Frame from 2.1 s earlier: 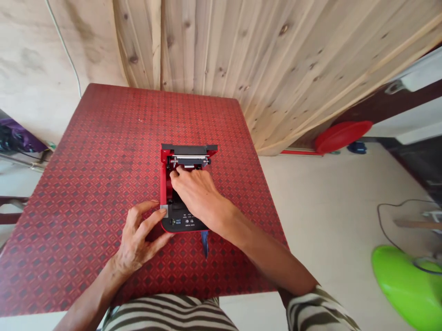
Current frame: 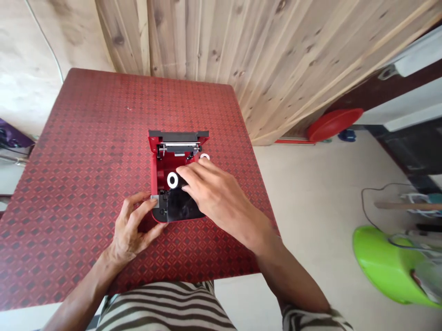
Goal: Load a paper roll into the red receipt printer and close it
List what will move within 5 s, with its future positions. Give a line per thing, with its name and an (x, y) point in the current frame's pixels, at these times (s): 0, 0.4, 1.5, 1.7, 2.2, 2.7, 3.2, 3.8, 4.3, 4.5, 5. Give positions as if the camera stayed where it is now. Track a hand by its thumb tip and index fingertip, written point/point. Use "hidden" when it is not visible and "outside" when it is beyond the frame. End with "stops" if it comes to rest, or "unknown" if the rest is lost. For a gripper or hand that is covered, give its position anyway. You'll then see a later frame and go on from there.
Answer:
left hand: (162, 218)/(155, 199) (161, 219)/(155, 200) (149, 200)/(136, 157) (159, 162)/(151, 114) (173, 234)/(174, 185) (173, 220)/(177, 187) (163, 223)/(156, 200) (165, 221)/(156, 198) stops
right hand: (188, 183)/(177, 181) (177, 171)/(173, 177) (182, 195)/(177, 199) (186, 194)/(178, 195) (185, 204)/(178, 199) (222, 175)/(214, 174) (213, 174)/(208, 178) stops

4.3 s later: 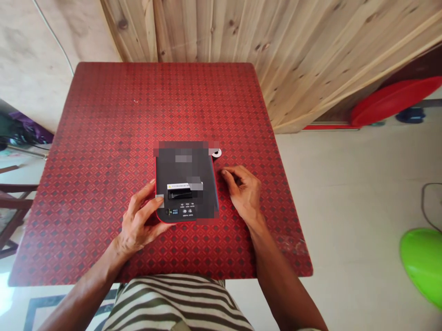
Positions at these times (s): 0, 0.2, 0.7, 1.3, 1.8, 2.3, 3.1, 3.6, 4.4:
black paper roll with white end: hidden hidden hidden hidden hidden (183, 177) (178, 173) (268, 185) (220, 196)
right hand: (224, 171)/(218, 175) (224, 171)/(219, 174) (224, 171)/(218, 175) (223, 171)/(219, 175) (223, 171)/(218, 174) (223, 171)/(218, 174) (182, 167)/(173, 163) (248, 192)/(255, 176) (210, 159)/(209, 149)

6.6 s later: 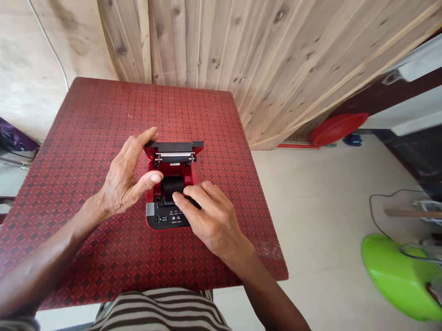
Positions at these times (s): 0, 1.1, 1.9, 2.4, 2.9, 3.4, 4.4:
red and black receipt printer: (173, 187) (175, 191) (178, 193) (178, 194) (177, 192) (178, 187) (176, 187)
left hand: (159, 178)/(157, 128) (169, 225)/(165, 197) (158, 227)/(150, 206) stops
right hand: (183, 200)/(174, 196) (202, 159)/(190, 155) (209, 159)/(188, 177) (228, 162)/(206, 175) (224, 166)/(211, 172) (170, 181)/(168, 184) (174, 175)/(169, 176)

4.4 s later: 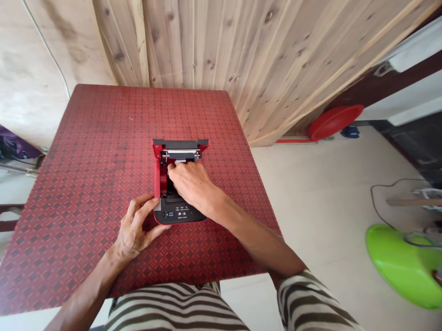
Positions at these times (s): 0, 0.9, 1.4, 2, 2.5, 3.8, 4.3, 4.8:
black paper roll with white end: (174, 184) (173, 185) (223, 157) (209, 165) stops
black paper roll with white end: (210, 198) (210, 198) (210, 198) (210, 198) (223, 186) (177, 183) hidden hidden
left hand: (167, 221)/(157, 199) (166, 222)/(158, 200) (166, 220)/(156, 198) (166, 219)/(156, 196) (167, 221)/(157, 197) (159, 219)/(147, 174) (187, 235)/(181, 181) (182, 219)/(181, 191)
right hand: (177, 173)/(173, 174) (180, 182)/(177, 185) (217, 165)/(221, 157) (216, 181)/(216, 174) (216, 196)/(210, 181) (181, 196)/(176, 200) (193, 208)/(184, 204) (225, 183)/(218, 180)

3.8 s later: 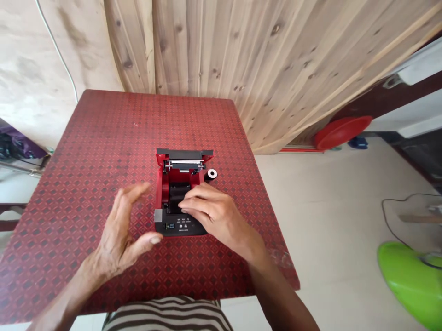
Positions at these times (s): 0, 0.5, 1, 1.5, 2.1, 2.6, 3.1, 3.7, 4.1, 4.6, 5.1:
black paper roll with white end: (211, 176) (211, 176) (211, 176) (211, 176) (211, 176) (211, 176) (211, 176) (211, 176) (211, 176) (211, 175) (185, 191)
black paper roll with white end: (179, 194) hidden hidden hidden hidden (180, 194) (175, 194) (231, 204) (213, 210) stops
left hand: (159, 234)/(148, 185) (188, 251)/(182, 193) (183, 232)/(182, 203) (164, 234)/(160, 216) (166, 233)/(160, 213) (166, 234)/(159, 213) (166, 234)/(159, 211) (166, 232)/(158, 211) (168, 231)/(159, 209) (164, 230)/(156, 209) (167, 232)/(159, 210)
right hand: (183, 208)/(177, 212) (194, 222)/(185, 216) (229, 196)/(221, 193) (222, 192)/(218, 195) (222, 191)/(218, 194) (224, 193)/(220, 193) (177, 188)/(175, 191) (225, 213)/(227, 198) (211, 217)/(208, 204) (208, 180)/(206, 170) (195, 196)/(185, 191)

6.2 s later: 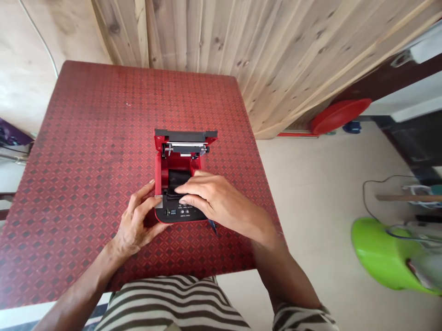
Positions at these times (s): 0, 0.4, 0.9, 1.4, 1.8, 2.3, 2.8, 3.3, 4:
black paper roll with white end: (216, 193) (216, 193) (216, 193) (216, 193) (216, 193) (214, 193) (213, 193) (211, 203) hidden
left hand: (169, 218)/(160, 196) (165, 232)/(139, 179) (185, 229)/(180, 172) (177, 215)/(180, 190) (177, 218)/(156, 181) (167, 219)/(150, 187) (163, 220)/(157, 202) stops
right hand: (180, 196)/(173, 197) (188, 190)/(179, 194) (196, 207)/(184, 200) (227, 187)/(220, 176) (219, 186)/(210, 173) (211, 188)/(204, 173) (209, 199)/(206, 183) (203, 211)/(204, 186) (203, 191)/(193, 186)

